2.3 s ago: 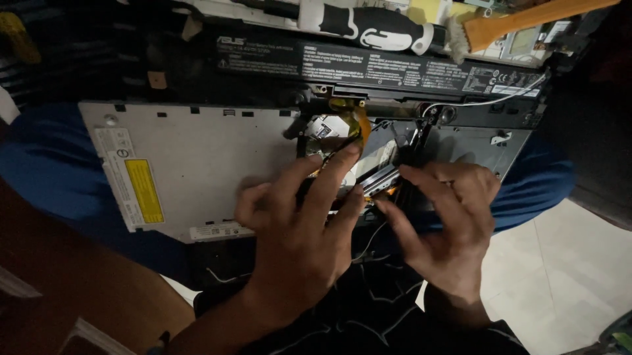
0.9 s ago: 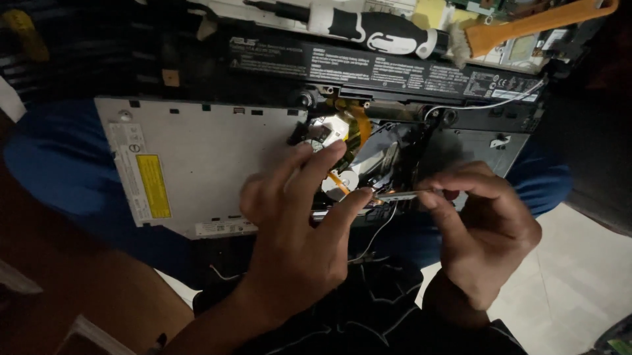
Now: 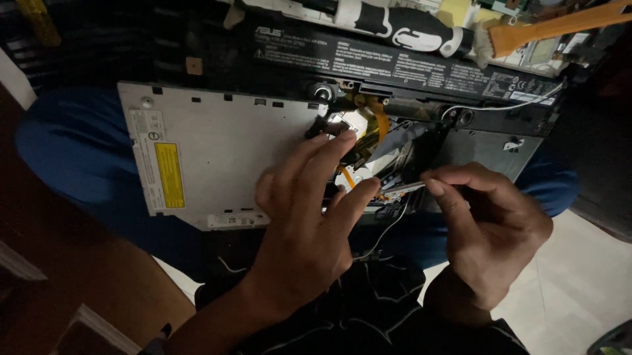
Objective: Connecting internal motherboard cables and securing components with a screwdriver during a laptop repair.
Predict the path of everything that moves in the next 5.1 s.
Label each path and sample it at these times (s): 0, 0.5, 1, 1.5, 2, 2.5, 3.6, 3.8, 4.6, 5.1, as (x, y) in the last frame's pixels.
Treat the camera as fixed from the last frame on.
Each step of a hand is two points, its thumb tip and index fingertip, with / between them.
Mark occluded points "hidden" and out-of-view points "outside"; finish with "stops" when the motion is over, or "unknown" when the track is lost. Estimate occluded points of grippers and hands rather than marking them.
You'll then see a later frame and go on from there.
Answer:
small silver metal bracket: (403, 189) (398, 188) (394, 183) (393, 180) (393, 180) (393, 180) (393, 180) (393, 180) (403, 202) (393, 217)
left hand: (356, 197)/(374, 184) (355, 200)/(374, 186) (354, 198)/(370, 178) (350, 189)/(360, 166) (357, 188)/(365, 176) (356, 189)/(365, 175) (378, 205)/(370, 202) (376, 202)/(374, 203) (385, 198)/(372, 194) (377, 199)/(374, 188)
right hand: (427, 185)/(446, 176) (416, 187)/(433, 173) (421, 189)/(435, 172) (395, 213)/(403, 185) (373, 233)/(381, 196) (382, 224)/(405, 180) (535, 246)/(538, 244) (524, 253)/(531, 250) (427, 239)/(445, 221) (415, 219)/(420, 216)

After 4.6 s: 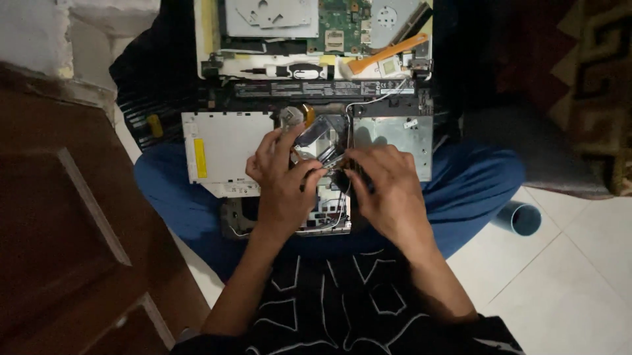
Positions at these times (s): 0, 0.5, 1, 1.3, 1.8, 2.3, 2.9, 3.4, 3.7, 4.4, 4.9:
small silver metal bracket: (334, 161) (324, 166) (315, 178) (309, 202) stops
left hand: (328, 166)/(320, 167) (324, 169)/(316, 158) (282, 167)/(279, 156) (258, 173)/(253, 166) (159, 188)/(163, 183) (159, 183)/(171, 184) (147, 190)/(158, 187) (145, 195)/(157, 194) (144, 197)/(157, 196) (133, 211)/(145, 209) (137, 214)/(150, 211)
right hand: (346, 173)/(346, 154) (339, 166)/(336, 158) (320, 198)/(318, 194) (326, 214)/(332, 209) (478, 204)/(482, 211) (475, 211)/(479, 217) (481, 224)/(483, 231) (481, 238)/(485, 244) (481, 242)/(483, 247) (485, 238)/(489, 243) (483, 237)/(491, 242)

